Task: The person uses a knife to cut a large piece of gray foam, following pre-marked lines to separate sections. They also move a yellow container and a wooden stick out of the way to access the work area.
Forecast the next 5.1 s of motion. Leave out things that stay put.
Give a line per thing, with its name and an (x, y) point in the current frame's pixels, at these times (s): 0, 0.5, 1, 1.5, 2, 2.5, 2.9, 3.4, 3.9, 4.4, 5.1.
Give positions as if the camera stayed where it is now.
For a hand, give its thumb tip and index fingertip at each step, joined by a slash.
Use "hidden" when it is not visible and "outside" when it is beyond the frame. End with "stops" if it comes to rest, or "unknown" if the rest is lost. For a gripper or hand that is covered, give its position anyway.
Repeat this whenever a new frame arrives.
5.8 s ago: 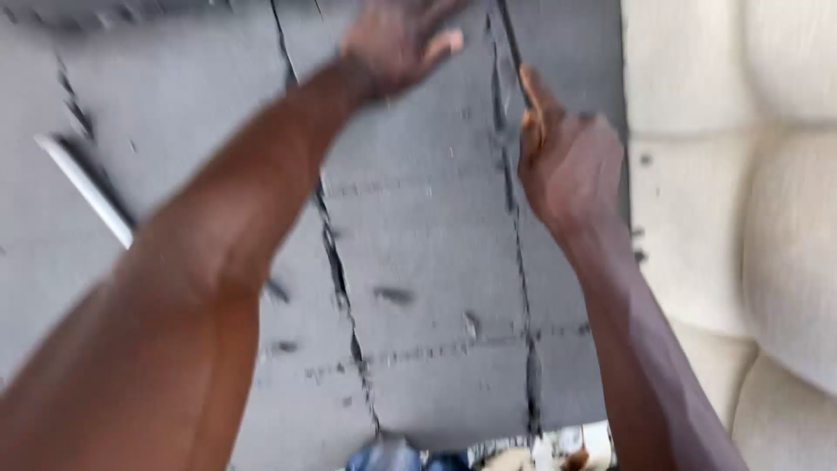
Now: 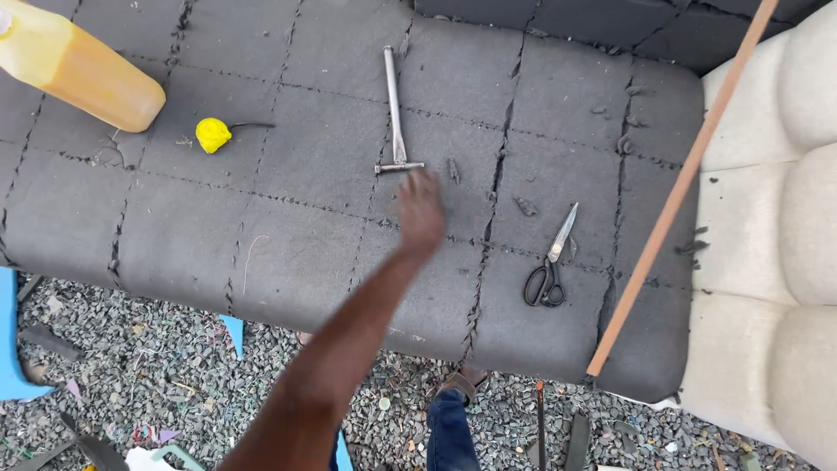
hacksaw blade with orange tip: hidden hidden (479, 367) (390, 104) (420, 20) (423, 16) (415, 16) (427, 37) (427, 33) (414, 25) (406, 50)
metal hammer: (395, 118) (440, 141) (557, 206) stops
left hand: (438, 194)/(429, 173) (435, 208)/(435, 180) (418, 205)/(426, 200) (388, 47)/(396, 30) (395, 26)/(399, 12) (395, 32)/(401, 27) (395, 31)/(401, 24) (391, 22)/(394, 12) (396, 33)/(411, 20) (397, 29)/(413, 9) (398, 31)/(412, 7)

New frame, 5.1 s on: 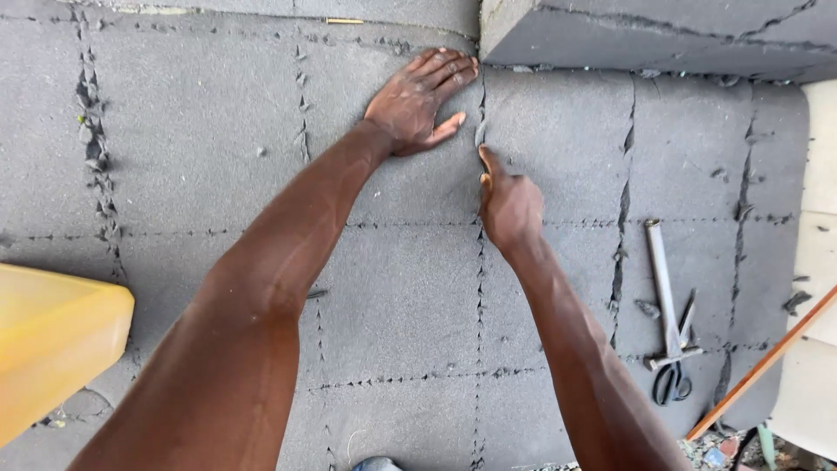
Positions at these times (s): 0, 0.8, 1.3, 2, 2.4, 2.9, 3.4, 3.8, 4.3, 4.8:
hacksaw blade with orange tip: (481, 141) (485, 238) (490, 284) (500, 352) (501, 351) (490, 272) (483, 241) (485, 306) (475, 294) (482, 416)
left hand: (467, 116)/(475, 66) (467, 181)/(474, 147) (461, 205)/(474, 172) (445, 257)/(448, 216) (445, 256)/(449, 216) (450, 264)/(468, 227) (449, 264)/(462, 225) (454, 261)/(465, 219) (457, 330)/(470, 294) (456, 319)/(464, 291)
right hand: (487, 171)/(486, 148) (483, 266)/(491, 266) (500, 325)/(500, 315) (505, 414)/(496, 426) (505, 413)/(498, 424) (497, 326)/(498, 318) (485, 273)/(485, 268) (484, 324)/(484, 319) (476, 290)/(482, 282) (485, 405)/(490, 406)

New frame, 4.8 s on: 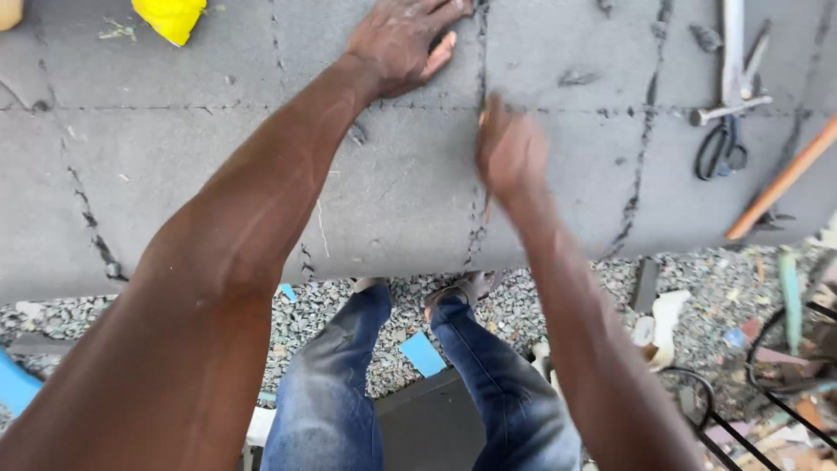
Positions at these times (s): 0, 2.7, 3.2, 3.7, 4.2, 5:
hacksaw blade with orange tip: (484, 124) (466, 269) (463, 259) (436, 251) (416, 245) (418, 235)
left hand: (454, 37)/(466, 6) (495, 242)/(502, 208) (489, 196)/(492, 198) (486, 185)/(485, 190) (471, 213)/(475, 189) (492, 224)/(491, 198)
right hand: (488, 118)/(495, 94) (467, 293)/(471, 284) (455, 295)/(466, 276) (469, 377)/(472, 353) (414, 259)/(412, 250) (428, 237)/(423, 232)

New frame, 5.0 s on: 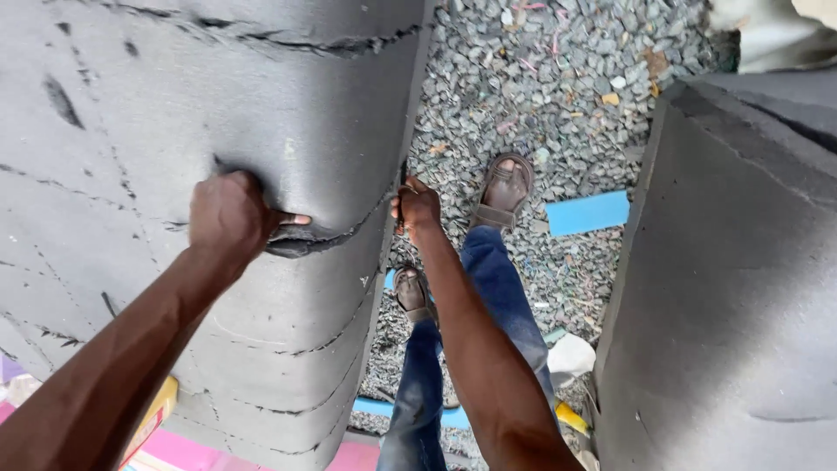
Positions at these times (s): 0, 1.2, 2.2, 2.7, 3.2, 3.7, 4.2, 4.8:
hacksaw blade with orange tip: (402, 196) (389, 239) (254, 370) (327, 348) (237, 356) outside outside outside
left hand: (289, 217)/(255, 214) (297, 188)/(298, 194) (315, 213)/(292, 196) (301, 151)/(318, 145) (180, 267)/(170, 244) outside/(23, 161) outside outside
right hand: (404, 189)/(409, 181) (380, 217)/(376, 204) (227, 389)/(266, 331) (347, 418)/(362, 344) (278, 420)/(265, 367) outside outside outside

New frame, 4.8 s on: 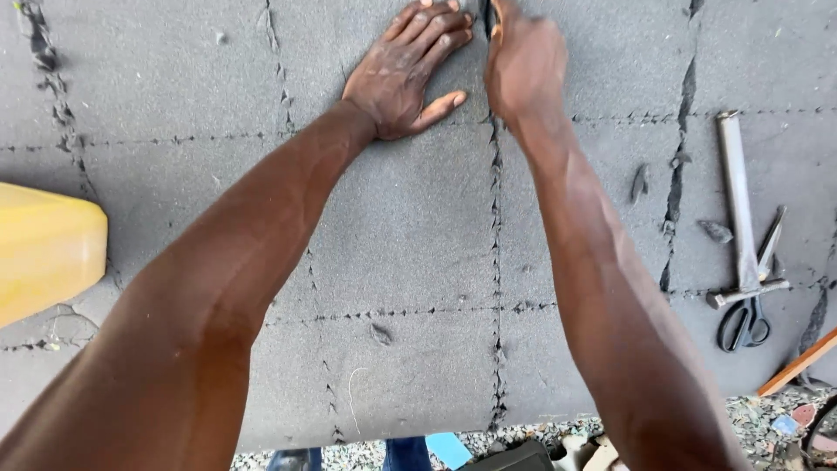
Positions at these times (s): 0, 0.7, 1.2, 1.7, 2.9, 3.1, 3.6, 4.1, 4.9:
hacksaw blade with orange tip: (490, 13) (505, 332) (615, 328) (728, 324) (226, 251) (375, 288) outside outside outside
yellow tape measure: (222, 265) (222, 265) (222, 265) (222, 265) (240, 286) (360, 333) (345, 348) stops
yellow plastic jug: (47, 249) (47, 249) (47, 249) (47, 249) (47, 249) (47, 249) outside outside outside
right hand: (505, 31)/(503, 11) (520, 385)/(507, 348) outside (697, 374)/(701, 387) (234, 301)/(265, 261) (337, 349)/(391, 318) outside outside outside

